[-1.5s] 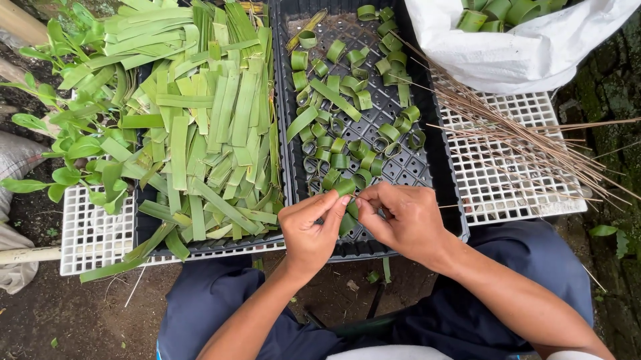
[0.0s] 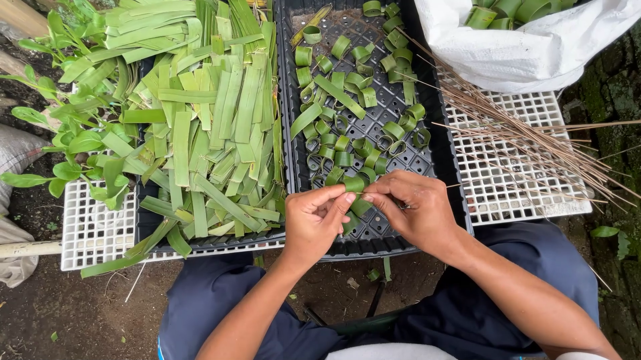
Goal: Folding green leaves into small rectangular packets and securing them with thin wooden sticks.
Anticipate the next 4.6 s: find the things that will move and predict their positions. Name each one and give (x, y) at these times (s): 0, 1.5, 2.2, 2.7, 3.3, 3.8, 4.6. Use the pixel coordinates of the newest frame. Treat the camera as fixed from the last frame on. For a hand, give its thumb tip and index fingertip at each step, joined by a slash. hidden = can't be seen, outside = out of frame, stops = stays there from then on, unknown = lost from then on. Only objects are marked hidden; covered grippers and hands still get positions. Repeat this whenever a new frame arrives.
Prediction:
rolled green leaf loop: (354, 184) (360, 198) (362, 201) (362, 192) (363, 204) (362, 194) (364, 196)
left hand: (348, 196)/(352, 187) (360, 209)/(364, 203) (364, 210)/(369, 208) (360, 201)/(366, 194) (358, 210)/(365, 207) (355, 200)/(367, 197) (355, 201)/(371, 197)
right hand: (367, 190)/(363, 192) (365, 198)/(373, 206) (367, 201)/(374, 210) (368, 201)/(371, 206) (368, 205)/(368, 208) (375, 190)/(372, 196) (375, 191)/(373, 197)

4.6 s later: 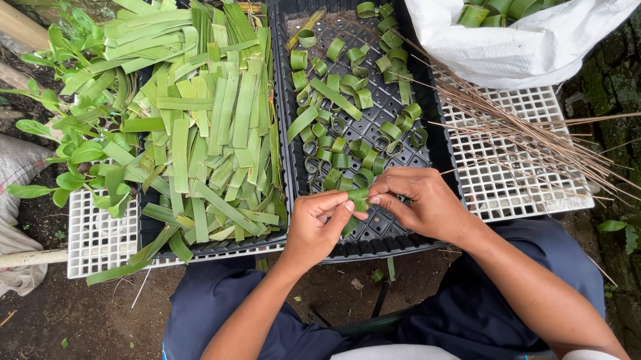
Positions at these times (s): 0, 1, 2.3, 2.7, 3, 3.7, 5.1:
thin wooden stick: (413, 185) (411, 187) (418, 191) (419, 191) (420, 190) (420, 192) (415, 206)
long green leaf strip: hidden hidden (222, 88) (202, 85) (203, 81) (212, 99) (349, 167)
left hand: (351, 203)/(367, 198) (352, 202)/(359, 201) (238, 129)/(233, 116) (193, 117)/(199, 115) (198, 116)/(202, 112) (201, 121)/(200, 115) (355, 193)/(351, 195)
right hand: (369, 192)/(368, 199) (368, 189)/(364, 196) (378, 194)/(372, 194) (377, 196)/(373, 198) (377, 197)/(373, 199) (378, 196)/(375, 199) (370, 186)/(352, 190)

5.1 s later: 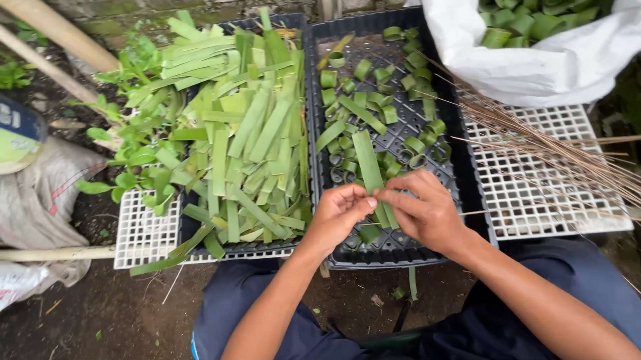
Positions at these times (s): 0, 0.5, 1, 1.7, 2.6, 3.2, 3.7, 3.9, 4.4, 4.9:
thin wooden stick: (436, 216) (427, 218) (431, 218) (428, 217) (431, 215) (422, 219) (423, 210) (417, 204) (415, 198) (443, 223)
long green leaf strip: (373, 178) (279, 119) stops
pale green leaf strip: (219, 162) (218, 148) (261, 148) (363, 203) (366, 198) (290, 146) (254, 143) stops
green leaf strip: hidden hidden hidden hidden hidden hidden hidden hidden (201, 53) (321, 107)
left hand: (377, 202)/(374, 203) (220, 157)/(207, 151) (257, 146)/(256, 141) (354, 190)/(355, 186) (352, 189)/(361, 185) (262, 148)/(266, 152) (190, 94)/(193, 87) (184, 77)/(187, 66) (191, 66)/(195, 61) (314, 95)/(325, 98)
right hand: (392, 195)/(375, 198) (380, 209)/(374, 199) (380, 210)/(372, 199) (375, 224)/(368, 224) (374, 217)/(377, 226) (379, 209)/(375, 203) (375, 210)/(369, 206) (381, 206)/(374, 204) (380, 211)/(374, 211) (392, 198)/(385, 189)

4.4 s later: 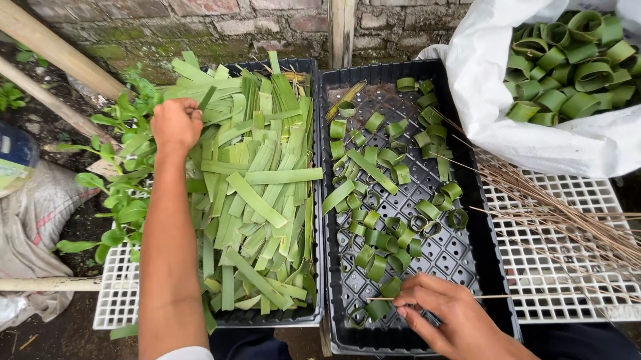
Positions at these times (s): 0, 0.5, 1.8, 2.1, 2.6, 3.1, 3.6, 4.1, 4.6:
thin wooden stick: (441, 298) (474, 334) (467, 330) (467, 336) (455, 328) (452, 318) (456, 320) (459, 329) (459, 329)
green leaf strip: (205, 99) (339, 200) (376, 282) (384, 292) (388, 284) (393, 297) (408, 299) (411, 307) (414, 306)
left hand: (194, 113)/(199, 107) (333, 187)/(345, 190) (369, 263)/(370, 259) (376, 269)/(375, 264) (383, 278)/(389, 273) (386, 286)/(399, 285) (394, 299)/(413, 308) (402, 311)/(416, 315) (397, 306)/(409, 303)
right hand: (400, 310)/(392, 306) (415, 299)/(407, 285) (405, 304)/(399, 292) (403, 322)/(392, 322) (400, 304)/(400, 307) (392, 299)/(401, 316) (401, 292)/(402, 301) (415, 300)/(402, 299) (417, 303)/(405, 299)

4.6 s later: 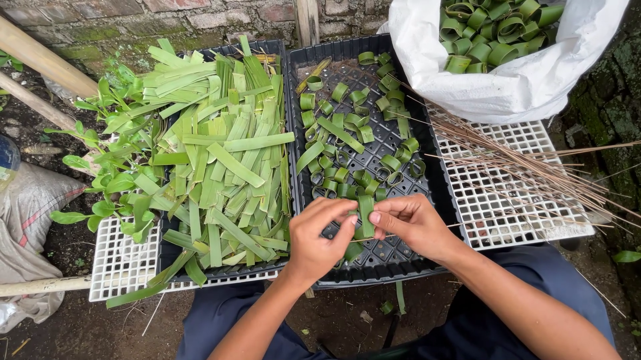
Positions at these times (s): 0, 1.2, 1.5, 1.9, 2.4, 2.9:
left hand: (351, 214)/(360, 208) (355, 218)/(359, 218) (353, 218)/(357, 217) (360, 218)/(361, 219) stops

